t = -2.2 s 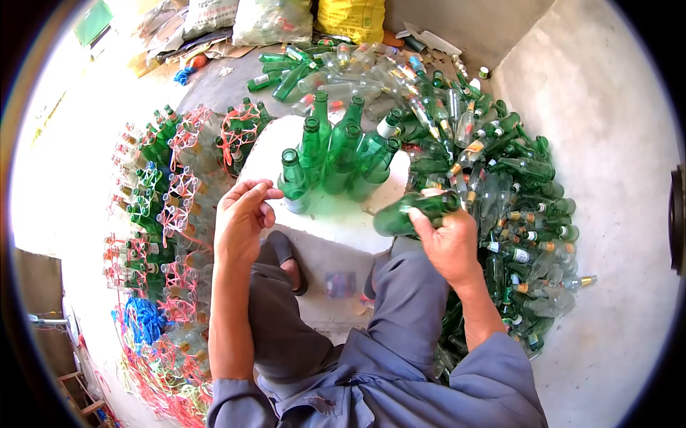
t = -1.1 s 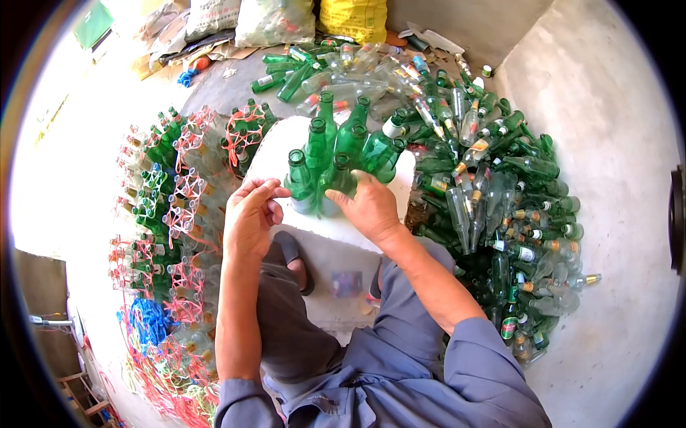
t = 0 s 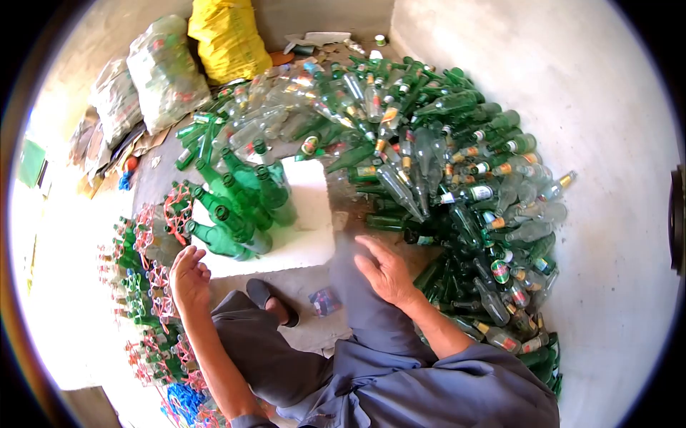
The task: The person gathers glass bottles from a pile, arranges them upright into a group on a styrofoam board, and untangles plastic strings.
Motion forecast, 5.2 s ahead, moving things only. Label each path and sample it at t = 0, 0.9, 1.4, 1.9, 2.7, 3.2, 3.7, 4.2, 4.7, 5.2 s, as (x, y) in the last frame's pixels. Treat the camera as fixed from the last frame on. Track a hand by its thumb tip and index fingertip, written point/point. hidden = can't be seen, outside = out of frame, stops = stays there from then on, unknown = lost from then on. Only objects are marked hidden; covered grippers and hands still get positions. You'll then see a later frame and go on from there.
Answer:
green glass bottle: hidden hidden hidden (349, 136) (346, 134) (348, 133) (353, 128) (356, 133) (309, 198) (274, 220)
left hand: (188, 249)/(191, 246) (188, 246)/(191, 243) (189, 247)/(192, 243) (207, 252)/(206, 254) (201, 246)/(204, 245) (202, 246)/(206, 245) (196, 247)/(201, 247) stops
right hand: (359, 258)/(361, 239) (386, 257)/(385, 264) (365, 211)/(365, 218) (356, 144)/(371, 140) (352, 133)/(356, 136) (353, 130)/(356, 135) (362, 122)/(365, 129) (368, 121)/(371, 126) (314, 173)/(329, 181) (268, 211)/(284, 210)

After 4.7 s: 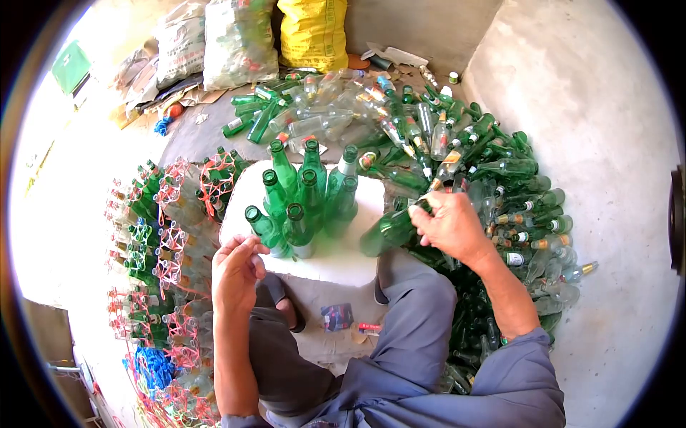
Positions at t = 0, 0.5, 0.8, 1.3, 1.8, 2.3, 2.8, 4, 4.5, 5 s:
green glass bottle: (392, 228) (343, 234) (336, 235) stops
left hand: (249, 238)/(253, 241) (247, 235)/(251, 238) (247, 234)/(252, 236) (244, 235)/(248, 236) (229, 235)/(233, 234) (213, 335)/(216, 331) (277, 351)/(281, 353) (289, 419)/(294, 419) stops
right hand: (414, 209)/(423, 220) (349, 227)/(365, 231) (337, 230)/(356, 233) (358, 242)/(367, 226) (425, 281)/(423, 281) (391, 302)/(390, 302) (387, 330)/(386, 330) (393, 354)/(391, 356) (399, 340)/(396, 344) (430, 275)/(420, 281)

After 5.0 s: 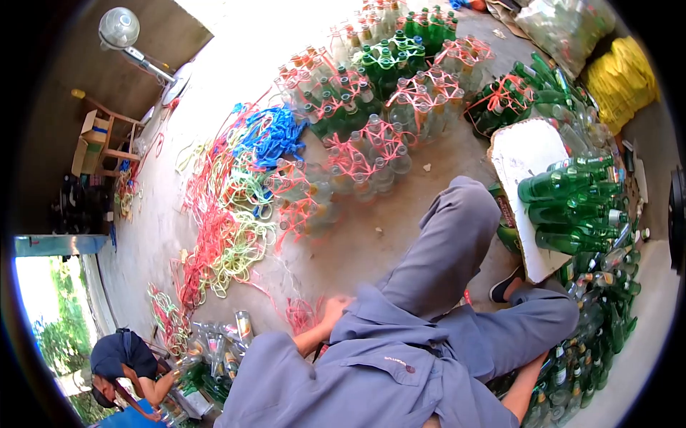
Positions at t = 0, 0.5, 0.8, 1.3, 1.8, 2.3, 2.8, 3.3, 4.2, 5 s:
tangle of red plastic string: (303, 315) (303, 315) (303, 315) (303, 315) (316, 314) (321, 317) (310, 324) (325, 323) (316, 324) (297, 284)
left hand: (355, 299)/(352, 301) (354, 296)/(353, 301) (353, 308)/(352, 310) (347, 305)/(349, 303) (342, 310)/(340, 316) (339, 312)/(343, 319) (332, 309)/(336, 312) (321, 302)/(320, 304) (317, 288)/(323, 286) (269, 281)/(271, 267)
right hand: (556, 323)/(544, 317) (583, 296)/(569, 291) (586, 293)/(572, 288) (583, 307)/(574, 299) (574, 292)/(574, 291) (573, 280)/(572, 279) (576, 277)/(576, 275) stops

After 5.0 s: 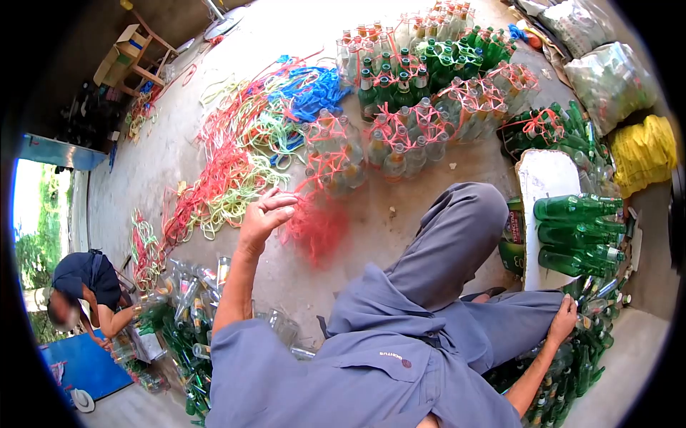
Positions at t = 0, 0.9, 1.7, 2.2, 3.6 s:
tangle of red plastic string: (317, 227) (340, 240) (362, 234) (361, 235) (443, 272)
left hand: (292, 214)/(295, 202) (390, 306)/(396, 280) (365, 247)/(357, 231) (313, 242)/(314, 238) (507, 136)/(510, 149)
right hand: (569, 297)/(569, 298) (378, 248)/(375, 243) (424, 211)/(412, 193) (515, 147)/(489, 122) (564, 74)/(534, 68)

